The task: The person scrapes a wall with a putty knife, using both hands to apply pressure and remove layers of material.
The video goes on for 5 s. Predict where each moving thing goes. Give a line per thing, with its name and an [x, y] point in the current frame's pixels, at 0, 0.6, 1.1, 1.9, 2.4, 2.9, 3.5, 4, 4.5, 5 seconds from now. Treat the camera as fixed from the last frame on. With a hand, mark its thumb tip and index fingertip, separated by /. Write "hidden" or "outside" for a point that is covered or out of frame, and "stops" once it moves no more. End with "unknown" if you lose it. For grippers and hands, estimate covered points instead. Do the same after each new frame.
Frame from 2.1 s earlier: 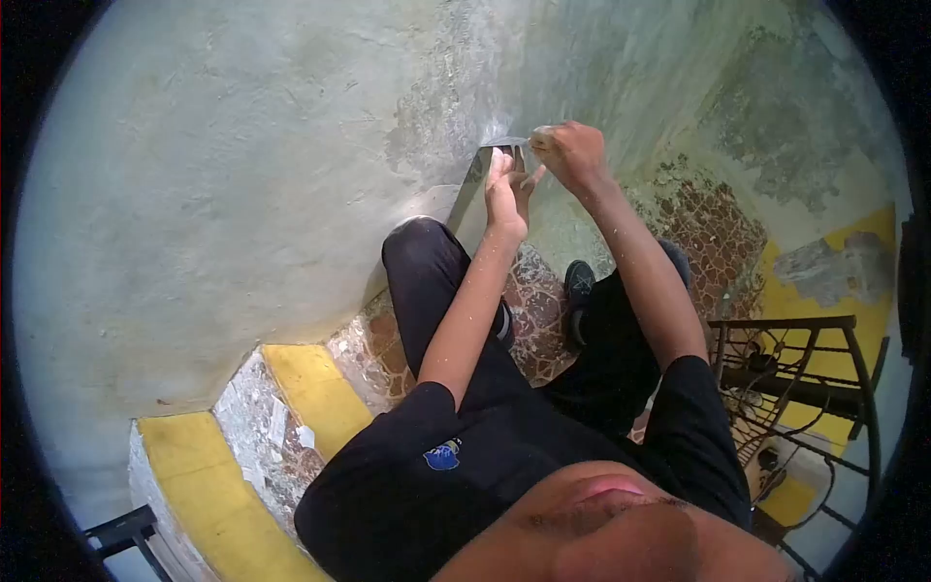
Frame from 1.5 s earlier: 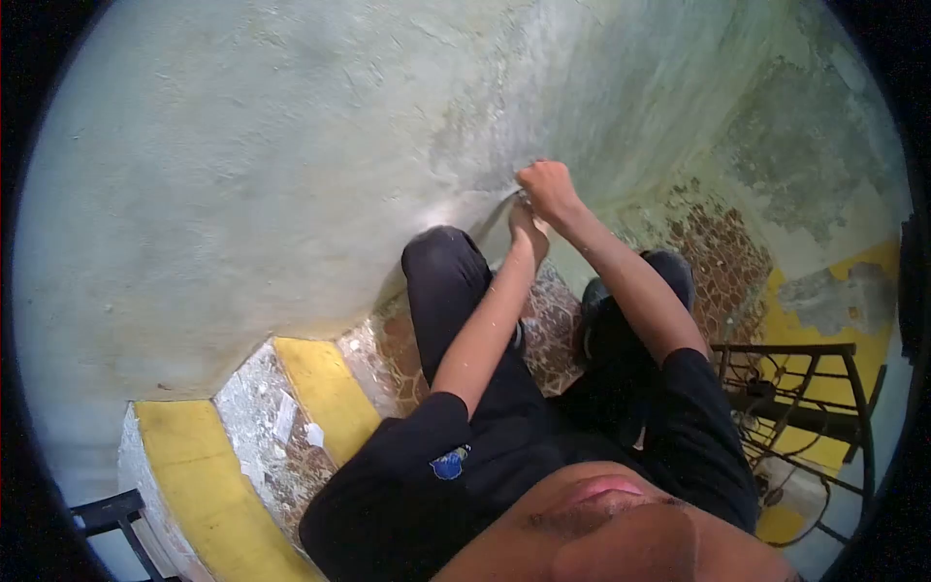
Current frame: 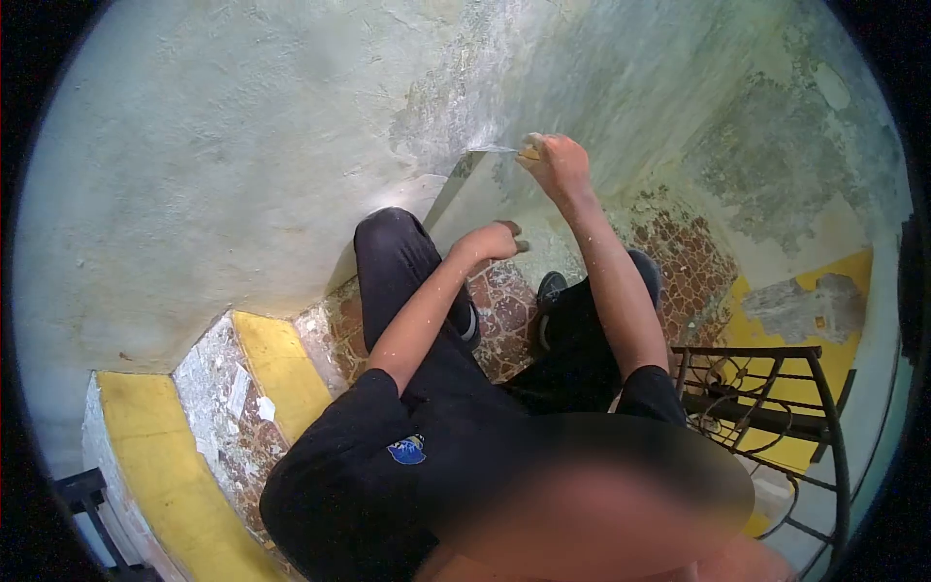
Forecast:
metal putty knife with yellow handle: [514, 150] [510, 131] [493, 138] [477, 132] [478, 129] [477, 133] [480, 141] [489, 140] stops
left hand: [529, 244]/[513, 237] [483, 156]/[484, 129] [473, 152]/[470, 154] [479, 174]/[467, 177] [485, 169]/[487, 139] [479, 154]/[491, 143] [504, 179]/[489, 148] [497, 168]/[494, 142] [476, 152]/[508, 150] [486, 149]/[500, 139]
right hand: [524, 158]/[530, 142] [518, 127]/[528, 112] [517, 86]/[506, 126] [519, 98]/[509, 125] [522, 101]/[513, 129] [524, 111]/[509, 136] [522, 123]/[511, 152] [518, 106]/[508, 138] [504, 109]/[521, 130] [499, 124]/[513, 137]

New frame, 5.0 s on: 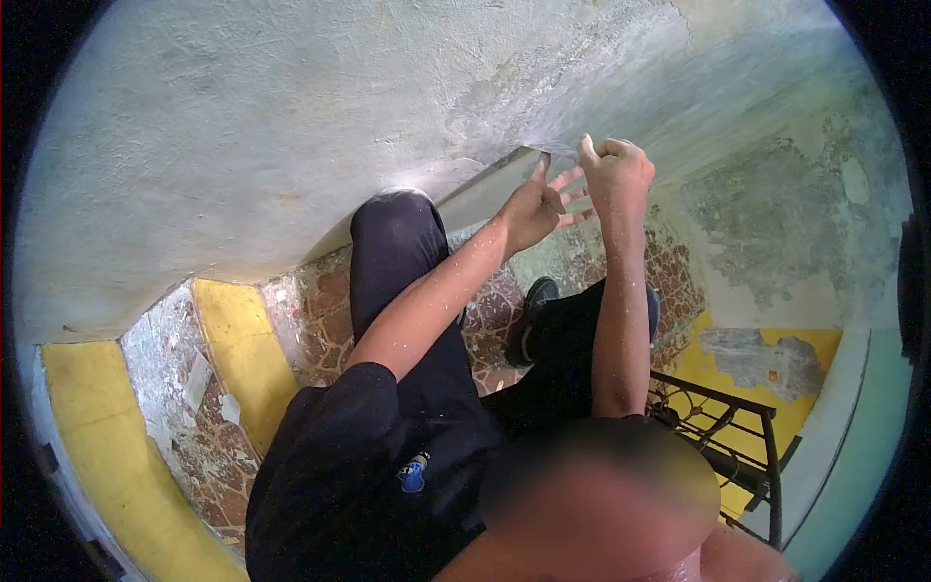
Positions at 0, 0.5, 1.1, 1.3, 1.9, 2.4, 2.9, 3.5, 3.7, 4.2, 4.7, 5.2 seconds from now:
metal putty knife with yellow handle: [573, 156] [566, 157] [573, 157] [571, 162] [575, 165] [570, 157] [567, 167] [564, 153] [556, 157] [559, 155] [559, 160] [513, 160]
left hand: [555, 157]/[565, 146] [549, 156]/[569, 152] [559, 165]/[553, 145] [560, 170]/[552, 150] [566, 201]/[550, 155] [562, 190]/[548, 158] [556, 181]/[562, 161] [561, 198]/[540, 165] [550, 182]/[547, 161] [567, 185]/[573, 172] [536, 154]/[549, 143] [490, 133]/[490, 143]
right hand: [590, 139]/[598, 158] [578, 126]/[587, 148] [613, 141]/[608, 161] [607, 144]/[603, 163] [597, 159]/[600, 180] [597, 145]/[597, 164] [583, 175]/[590, 179] [578, 155]/[584, 164] [564, 161]/[570, 170] [571, 158]/[574, 161] [575, 174]/[577, 178] [521, 175]/[527, 201]

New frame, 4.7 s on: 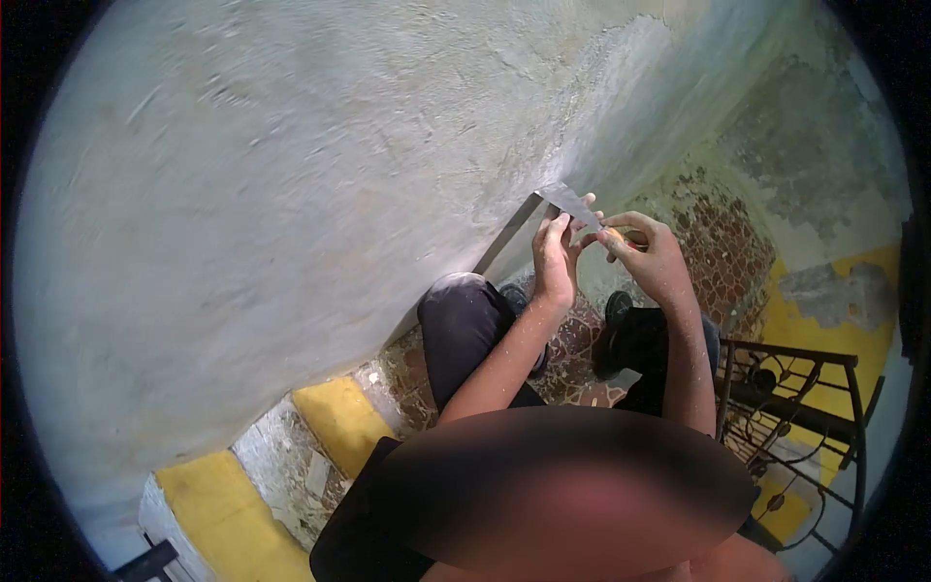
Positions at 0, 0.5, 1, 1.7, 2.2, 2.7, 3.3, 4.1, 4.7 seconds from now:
metal putty knife with yellow handle: [588, 217] [544, 236] [539, 239] [526, 250] [495, 249] [478, 249] [561, 178] [509, 250] [507, 250]
left hand: [565, 216]/[574, 197] [515, 220]/[518, 228] [510, 231]/[516, 228] [499, 237]/[503, 240] [472, 240]/[486, 248] [461, 237]/[478, 251] [556, 147]/[557, 173] [496, 246]/[491, 244] [492, 245]/[490, 242]
right hand: [605, 232]/[609, 228] [555, 251]/[569, 265] [541, 251]/[564, 258] [522, 262]/[538, 275] [490, 262]/[504, 289] [472, 265]/[473, 304] [519, 212]/[499, 215] [512, 259]/[533, 294] [508, 260]/[526, 296]

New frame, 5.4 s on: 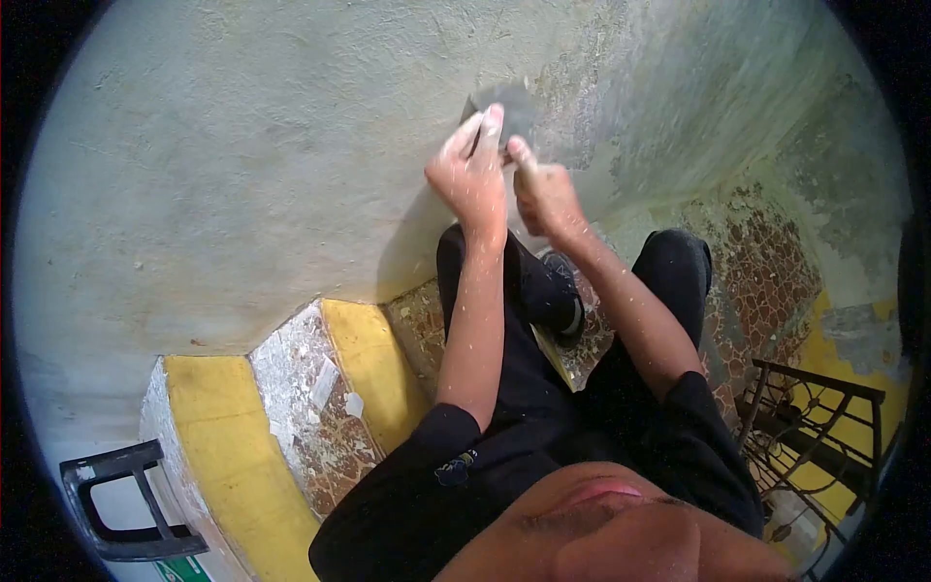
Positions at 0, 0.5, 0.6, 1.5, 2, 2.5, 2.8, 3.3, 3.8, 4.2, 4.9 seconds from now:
metal putty knife with yellow handle: [511, 134] [541, 151] [548, 163] [540, 172] [536, 172] [535, 170] [529, 166] [528, 165] [522, 161] [526, 161] [533, 159]
left hand: [498, 112]/[495, 113] [524, 134]/[530, 148] [532, 149]/[537, 162] [525, 160]/[527, 165] [521, 160]/[522, 161] [516, 157]/[518, 158] [512, 155]/[513, 154] [511, 149]/[513, 151] [507, 145]/[508, 147] [509, 143]/[511, 144] [514, 141]/[517, 144]
right hand: [515, 139]/[535, 194] [546, 153]/[569, 195] [554, 166]/[575, 206] [540, 182]/[574, 218] [535, 184]/[561, 227] [531, 181]/[554, 229] [526, 176]/[548, 225] [522, 176]/[537, 226] [514, 175]/[520, 220] [522, 172]/[526, 213] [528, 167]/[555, 216]

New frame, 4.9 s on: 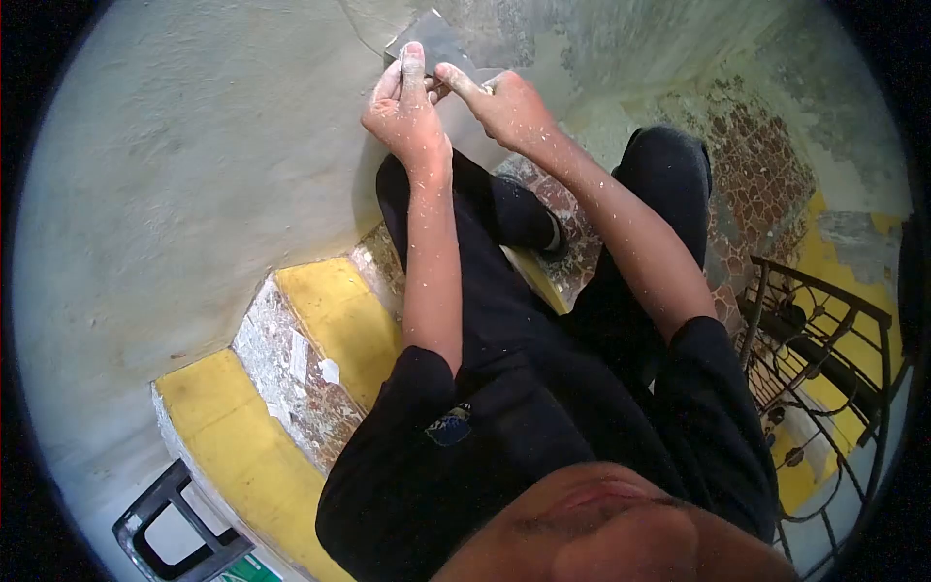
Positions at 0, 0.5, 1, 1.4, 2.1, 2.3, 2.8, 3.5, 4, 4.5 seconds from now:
metal putty knife with yellow handle: [444, 64] [438, 68] [436, 65] [436, 63] [452, 75] [444, 74] [430, 73] stops
left hand: [412, 50]/[421, 52] [415, 68]/[421, 65] [411, 71]/[416, 65] [411, 67]/[416, 64] [431, 71]/[434, 76] [421, 70]/[426, 72] [405, 61]/[409, 66] [404, 60]/[407, 64] [397, 57]/[400, 68] [404, 67]/[408, 69]
right hand: [438, 74]/[489, 124] [434, 78]/[479, 129] [435, 77]/[471, 136] [435, 76]/[475, 128] [452, 89]/[492, 135] [443, 90]/[486, 136] [424, 85]/[446, 145] [426, 83]/[443, 145] [417, 88]/[426, 144] [427, 85]/[440, 147]

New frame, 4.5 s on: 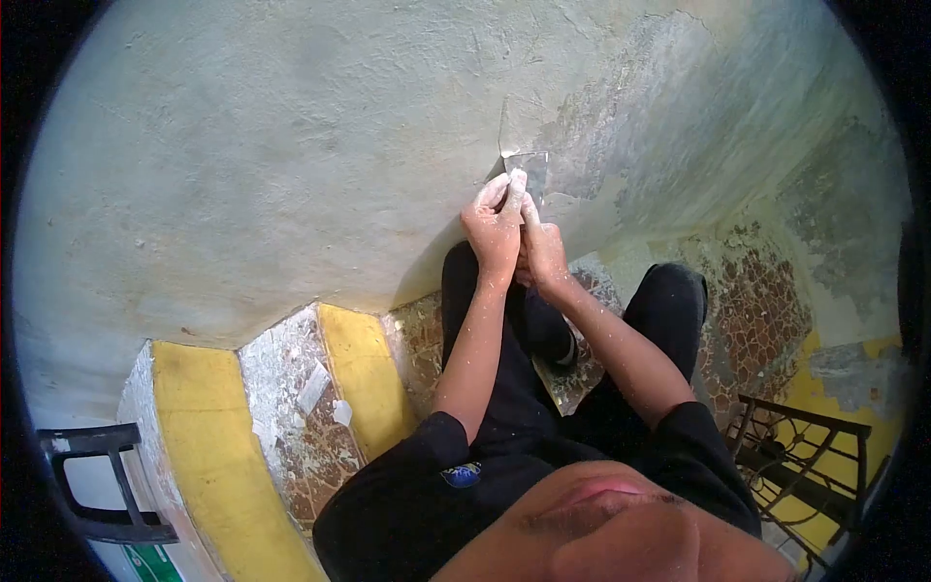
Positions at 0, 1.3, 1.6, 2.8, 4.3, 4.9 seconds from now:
metal putty knife with yellow handle: [531, 191] [564, 205] [565, 205] [548, 184] [562, 201] [558, 182]
left hand: [519, 177]/[517, 178] [556, 195]/[559, 201] [557, 196]/[560, 203] [536, 173]/[538, 177] [552, 189]/[554, 195] [548, 174]/[552, 185]
right hand: [526, 196]/[519, 249] [561, 211]/[580, 251] [562, 213]/[578, 255] [542, 187]/[559, 237] [554, 208]/[564, 249] [553, 186]/[549, 232]

